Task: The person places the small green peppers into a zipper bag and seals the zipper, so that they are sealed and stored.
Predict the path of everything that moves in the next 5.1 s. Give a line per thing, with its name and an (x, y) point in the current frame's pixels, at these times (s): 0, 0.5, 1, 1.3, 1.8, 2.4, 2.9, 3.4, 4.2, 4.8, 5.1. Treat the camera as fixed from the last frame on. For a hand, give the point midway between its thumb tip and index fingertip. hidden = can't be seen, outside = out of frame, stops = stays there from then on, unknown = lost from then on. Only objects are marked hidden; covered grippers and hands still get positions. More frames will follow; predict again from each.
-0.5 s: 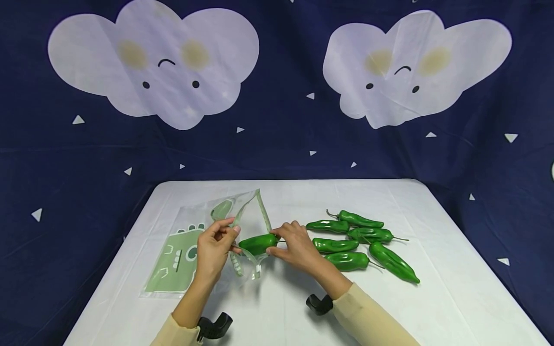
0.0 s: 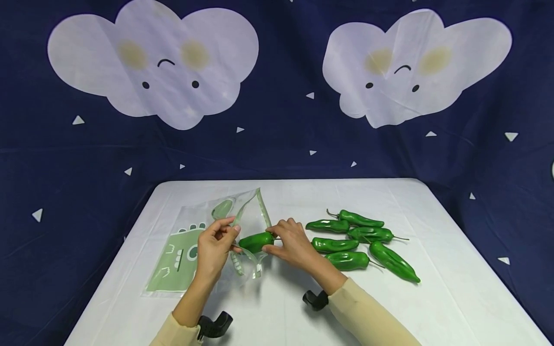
clear zipper bag with green print: (211, 242) (213, 241) (213, 241) (214, 240) (214, 239) (213, 238) (213, 237) (214, 235) (218, 233) stops
green pepper: (255, 242) (252, 240) (250, 244) (250, 243) (246, 240) (244, 239) (241, 238) (239, 238) (231, 242) stops
left hand: (238, 224) (239, 222) (237, 220) (237, 220) (233, 218) (230, 215) (229, 213) (228, 211) (227, 208) stops
right hand: (265, 240) (260, 238) (260, 238) (264, 240) (280, 242) (302, 245) (322, 248) (339, 256) (357, 265) stops

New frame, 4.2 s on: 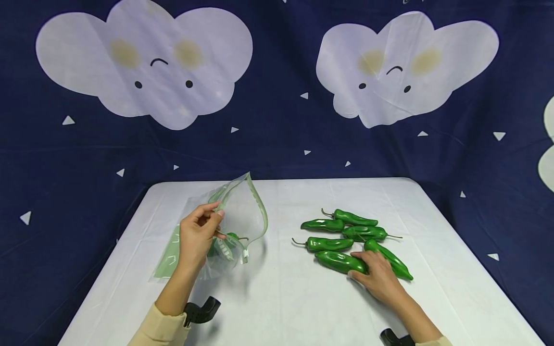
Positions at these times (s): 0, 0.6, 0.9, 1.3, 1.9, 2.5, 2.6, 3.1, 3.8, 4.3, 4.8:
green pepper: (341, 262) (344, 263) (342, 264) (334, 254) (326, 244) (309, 231) (305, 229) (291, 227) (278, 225) (271, 223) (263, 224)
right hand: (351, 264) (355, 266) (355, 264) (348, 257) (338, 245) (321, 234) (318, 233) (303, 228) (291, 225) (284, 223) (275, 222)

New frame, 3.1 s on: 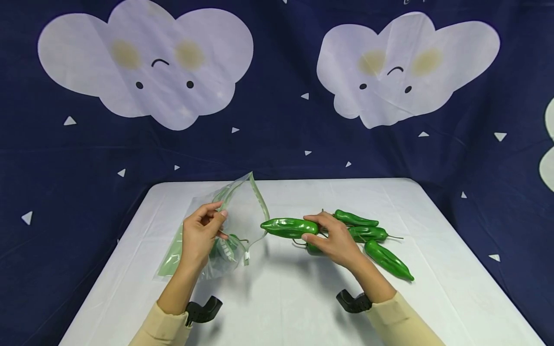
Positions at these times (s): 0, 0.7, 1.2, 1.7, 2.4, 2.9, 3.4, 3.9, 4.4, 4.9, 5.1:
green pepper: (223, 246) (223, 247) (222, 247) (222, 248) (222, 248) (223, 248) (219, 251) (217, 251) stops
green pepper: (290, 228) (278, 226) (272, 225) (264, 226) (256, 227) (252, 227) (251, 232) stops
right hand: (303, 228) (291, 225) (284, 223) (275, 222) (264, 222) (259, 223) (260, 222) (275, 223) (302, 228) (317, 236) (321, 238)

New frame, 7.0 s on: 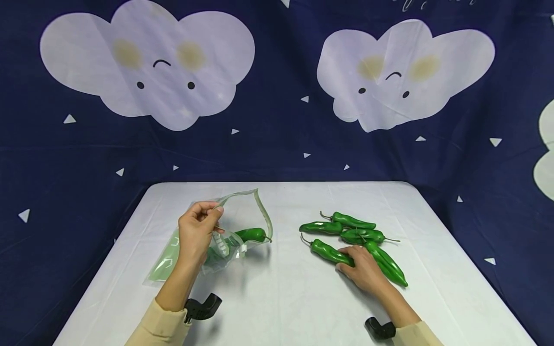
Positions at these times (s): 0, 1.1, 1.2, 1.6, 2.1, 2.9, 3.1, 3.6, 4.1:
green pepper: (332, 254) (338, 253) (338, 252) (336, 246) (327, 240) (306, 242) (302, 242) (291, 239) (282, 236)
right hand: (339, 258) (345, 255) (345, 254) (344, 249) (335, 242) (313, 244) (309, 243) (298, 241) (289, 238)

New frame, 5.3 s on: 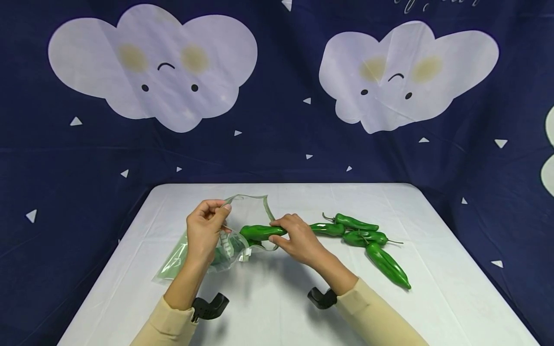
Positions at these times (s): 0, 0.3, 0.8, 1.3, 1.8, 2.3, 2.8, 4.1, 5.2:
green pepper: (264, 233) (260, 233) (253, 232) (246, 233) (234, 242) (230, 246) stops
right hand: (270, 232) (266, 232) (256, 229) (251, 228) (253, 234) (274, 235) (297, 236) (348, 243) (389, 254)

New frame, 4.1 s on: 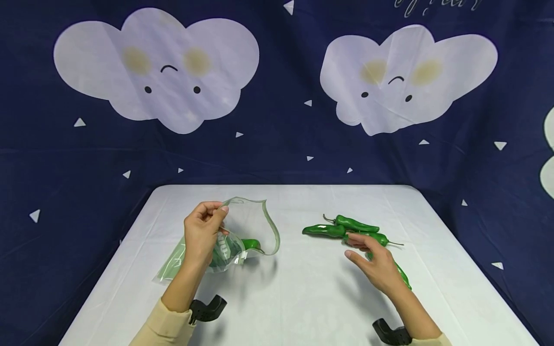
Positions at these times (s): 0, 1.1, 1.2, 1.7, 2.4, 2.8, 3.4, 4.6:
green pepper: (391, 268) (391, 268) (391, 268) (386, 264) (386, 263) (387, 264) (389, 264) (368, 248)
right hand: (348, 244) (390, 255) (391, 257) (391, 262) (393, 266) (395, 267) (398, 264) (378, 250)

